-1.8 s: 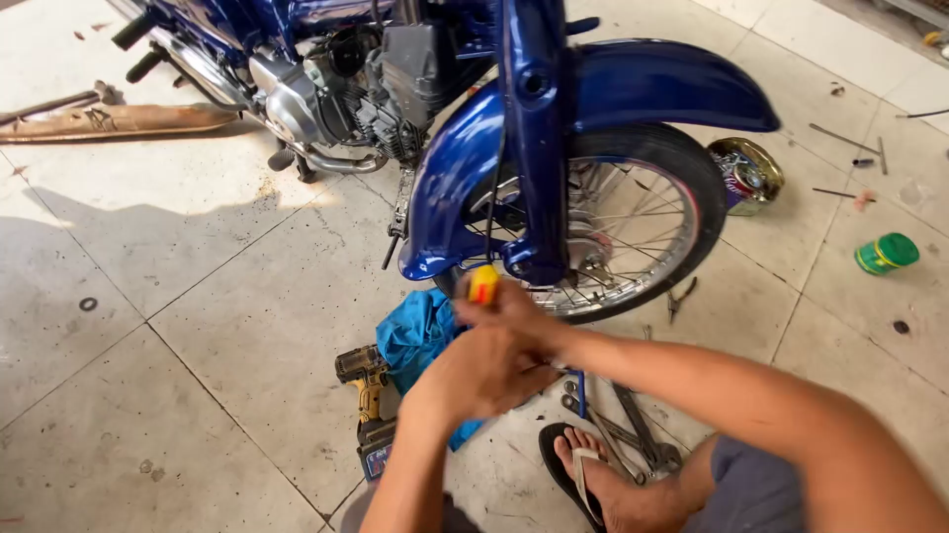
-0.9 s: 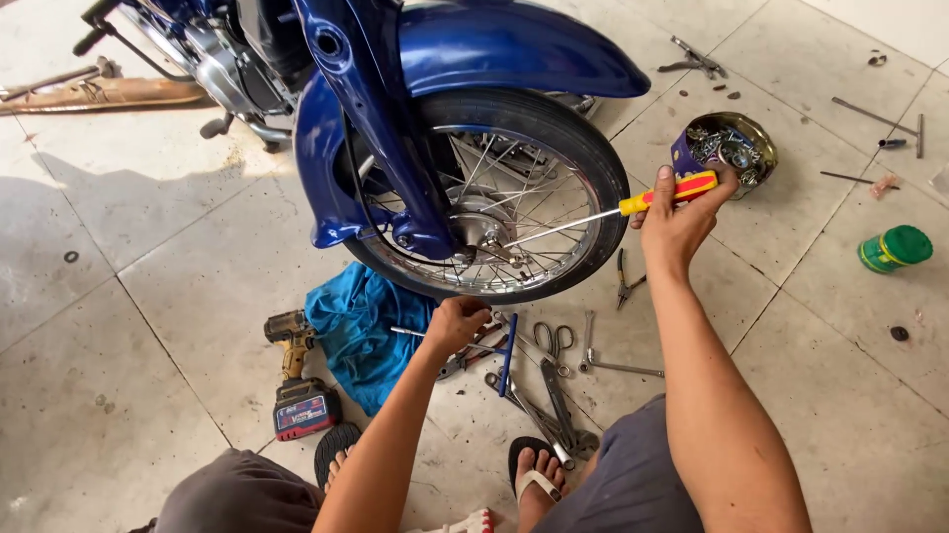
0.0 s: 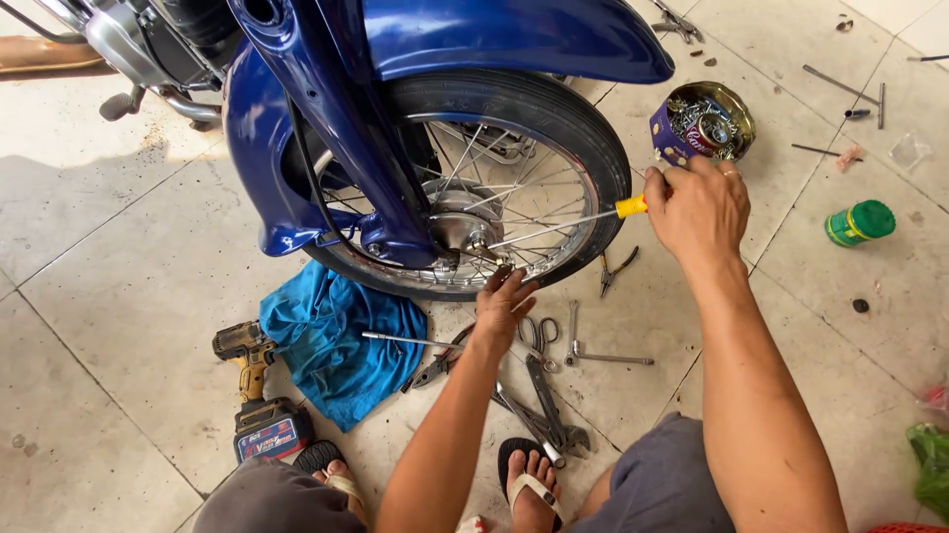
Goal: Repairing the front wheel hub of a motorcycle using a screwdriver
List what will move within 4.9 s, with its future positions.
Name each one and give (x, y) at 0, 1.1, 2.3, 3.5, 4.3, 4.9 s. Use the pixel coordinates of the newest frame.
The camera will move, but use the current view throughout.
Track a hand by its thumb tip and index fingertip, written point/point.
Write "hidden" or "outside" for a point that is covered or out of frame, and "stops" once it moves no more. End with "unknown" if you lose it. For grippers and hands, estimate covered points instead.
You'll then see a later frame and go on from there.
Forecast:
yellow and red screwdriver: (615, 212) (616, 228) stops
left hand: (520, 272)/(506, 270) (509, 257)/(515, 265) (513, 251)/(512, 265) (522, 261)/(506, 277) (522, 256)/(520, 268) (516, 253)/(518, 271)
right hand: (653, 174)/(669, 190) (666, 189)/(677, 209) (665, 202)/(674, 226) stops

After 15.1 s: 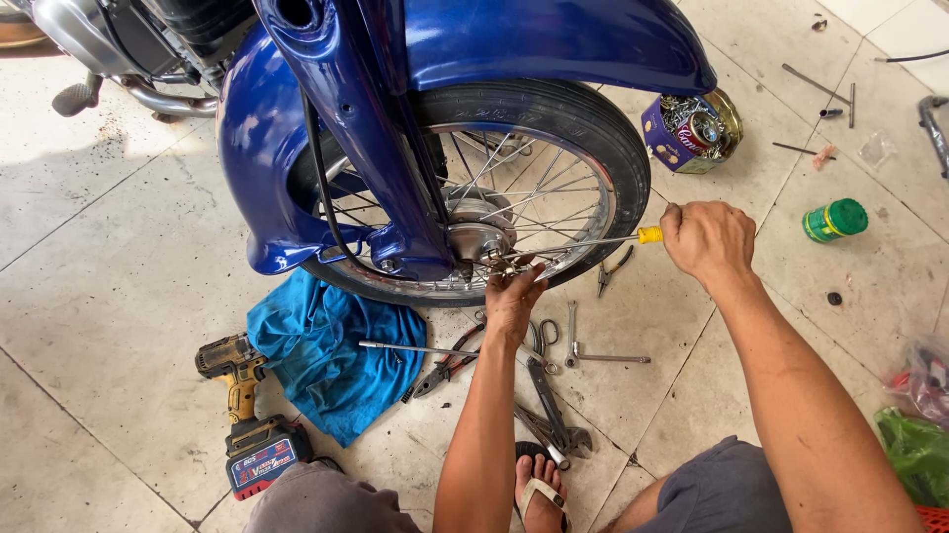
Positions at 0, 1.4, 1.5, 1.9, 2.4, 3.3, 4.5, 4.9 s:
yellow and red screwdriver: (629, 238) (635, 237) (635, 235) (637, 236) (644, 203) (701, 225) (475, 449) (475, 449)
black brake cable: (322, 175) (322, 175) (322, 175) (322, 175) (335, 180) (344, 200) (341, 190) (349, 205)
left hand: (535, 276)/(517, 261) (536, 272)/(518, 262) (534, 268)/(519, 263) (542, 277)/(522, 263) (462, 291)/(463, 279) (455, 285)/(458, 287) (433, 282)/(442, 288) (442, 303)/(445, 306)
right hand: (676, 208)/(686, 234) (678, 208)/(689, 233) (679, 207)/(691, 233) (682, 205)/(691, 231) (684, 153)/(728, 198) (723, 205)/(783, 260) (498, 275)/(496, 275) (498, 301)/(490, 307)

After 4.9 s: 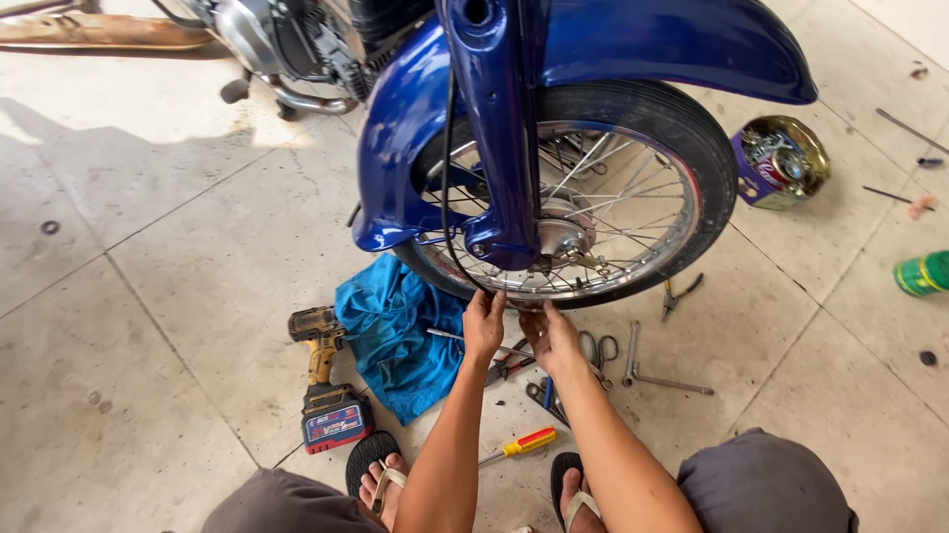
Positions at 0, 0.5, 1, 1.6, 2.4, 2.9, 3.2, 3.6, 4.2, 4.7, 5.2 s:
black brake cable: (445, 185) (438, 200) (330, 185) (302, 123) (365, 155) (458, 173) (449, 180) (439, 184) (399, 184) (410, 176) (410, 172)
left hand: (502, 291)/(503, 295) (456, 318)/(456, 331) (383, 296)/(403, 304) (375, 235)/(368, 232) (386, 233)/(380, 229) (398, 214)/(393, 217) (426, 250)/(419, 255) (490, 290)/(492, 310) (491, 262)/(498, 274) (493, 274)/(495, 281) (501, 274)/(499, 278)
right hand: (549, 299)/(541, 304) (456, 355)/(457, 359) (425, 319)/(426, 325) (407, 245)/(396, 234) (425, 250)/(420, 251) (475, 317)/(470, 323) (488, 330)/(484, 324) (524, 321)/(530, 311) (540, 282)/(546, 279) (554, 270)/(562, 275) (558, 269)/(567, 275)

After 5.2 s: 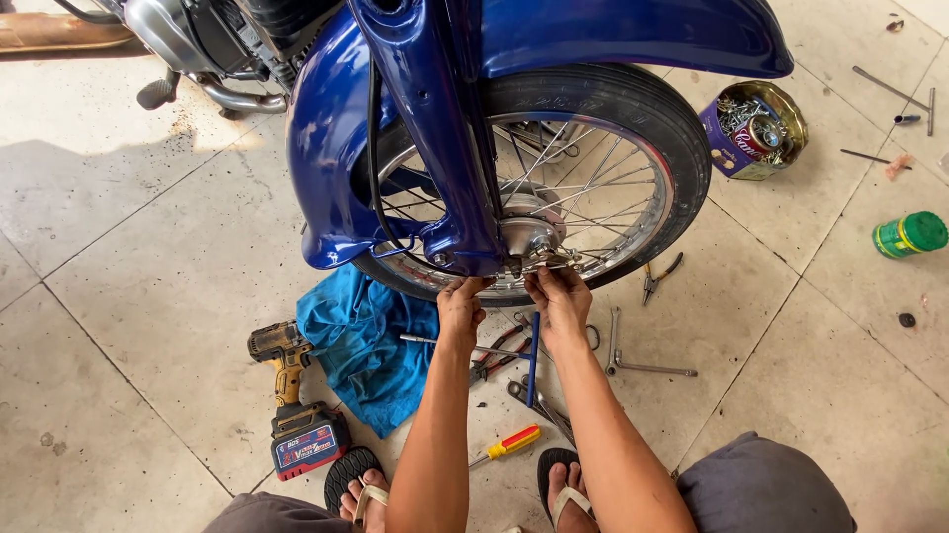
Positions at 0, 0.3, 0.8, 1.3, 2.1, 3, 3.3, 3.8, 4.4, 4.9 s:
black brake cable: (374, 175) (374, 174) (345, 185) (359, 188) (332, 179) (344, 180) (347, 181) (345, 189) (350, 192) (355, 188)
left hand: (482, 275)/(481, 281) (482, 272)/(482, 278) (515, 283)/(514, 277) (540, 270)/(544, 276) (531, 264)/(537, 273) (540, 265)/(541, 275) (542, 269)/(549, 280) (543, 268)/(548, 282) (548, 271)/(550, 280) (543, 263)/(549, 267)
right hand: (542, 265)/(552, 270) (550, 267)/(557, 273) (549, 280)/(568, 251) (571, 274)/(566, 259) (567, 270)/(562, 252) (568, 270)/(564, 256) (569, 274)/(564, 259) (572, 273)/(576, 269) (569, 278)/(572, 263) (576, 271)/(577, 266)

